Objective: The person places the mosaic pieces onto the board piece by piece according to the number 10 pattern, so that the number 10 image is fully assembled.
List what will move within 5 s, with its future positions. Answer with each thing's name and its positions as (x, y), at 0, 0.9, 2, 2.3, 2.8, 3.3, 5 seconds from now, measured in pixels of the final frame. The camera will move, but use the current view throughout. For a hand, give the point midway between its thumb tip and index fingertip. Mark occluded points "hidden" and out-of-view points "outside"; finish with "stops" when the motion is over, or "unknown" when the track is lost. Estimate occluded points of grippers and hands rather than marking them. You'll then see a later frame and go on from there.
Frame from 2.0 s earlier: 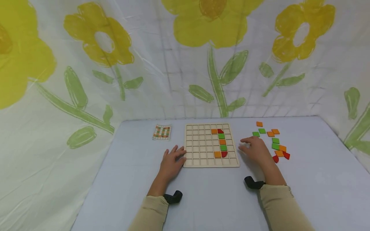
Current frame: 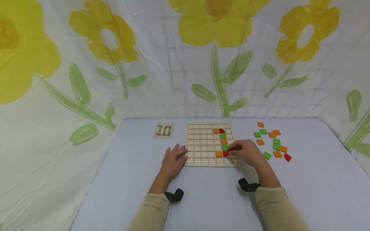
red quarter-circle tile: (230, 150) (211, 152) stops
green square tile: (267, 155) (267, 155) (267, 155) (267, 155) (266, 155) (266, 154) (211, 147)
right hand: (226, 152) (207, 154) (225, 144) (253, 139) (261, 150) (263, 157) (209, 149)

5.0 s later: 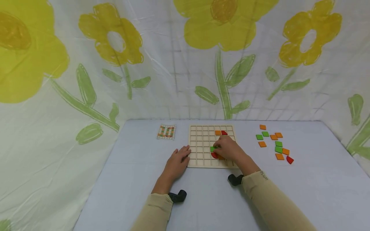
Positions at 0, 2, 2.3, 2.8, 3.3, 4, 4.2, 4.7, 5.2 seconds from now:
orange square tile: (262, 144) (259, 142) (231, 141) (213, 142) stops
green square tile: (260, 137) (260, 137) (260, 137) (260, 137) (260, 137) (258, 137) (257, 137) (256, 138) (252, 138)
right hand: (211, 150) (255, 145) (228, 143) (210, 143) (211, 144) (241, 135) (254, 135) (253, 138) (249, 139)

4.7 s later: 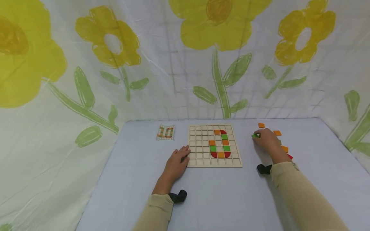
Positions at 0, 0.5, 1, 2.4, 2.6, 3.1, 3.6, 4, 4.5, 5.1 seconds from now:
green square tile: (255, 136) (250, 136) (243, 136) (211, 137) stops
red quarter-circle tile: (290, 157) (290, 157) (290, 157) (290, 157) (290, 157) (290, 157) (290, 157) (282, 158) (265, 151) (233, 138)
right hand: (252, 137) (248, 137) (241, 136) (214, 136) (225, 133) (268, 142) (288, 160) (279, 162) (261, 154) (230, 139)

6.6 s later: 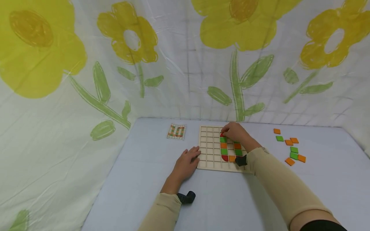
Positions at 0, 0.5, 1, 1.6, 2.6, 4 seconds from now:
orange square tile: (277, 131) (277, 131) (277, 131) hidden (261, 133) (204, 134)
right hand: (220, 133) (221, 134) (246, 129) (270, 132) (259, 133) (201, 134)

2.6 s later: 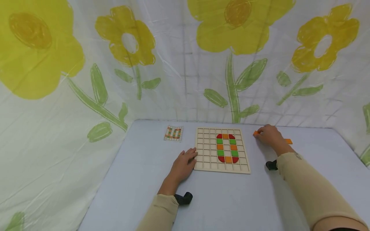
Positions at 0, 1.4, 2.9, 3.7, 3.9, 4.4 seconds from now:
orange square tile: (256, 134) (201, 135) stops
green square tile: (274, 139) (274, 139) (274, 139) (272, 142) (271, 141) (246, 132)
right hand: (254, 134) (198, 135) (264, 139) (271, 142) (271, 142) (245, 134)

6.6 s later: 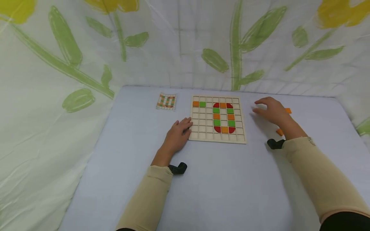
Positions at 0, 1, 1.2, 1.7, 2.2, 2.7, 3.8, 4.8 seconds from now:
orange square tile: hidden (279, 113) (275, 114) (270, 112) (221, 107) (204, 110) stops
right hand: (252, 107) (274, 114) (270, 114) (267, 112) (218, 109) (200, 112) (207, 110) (288, 123)

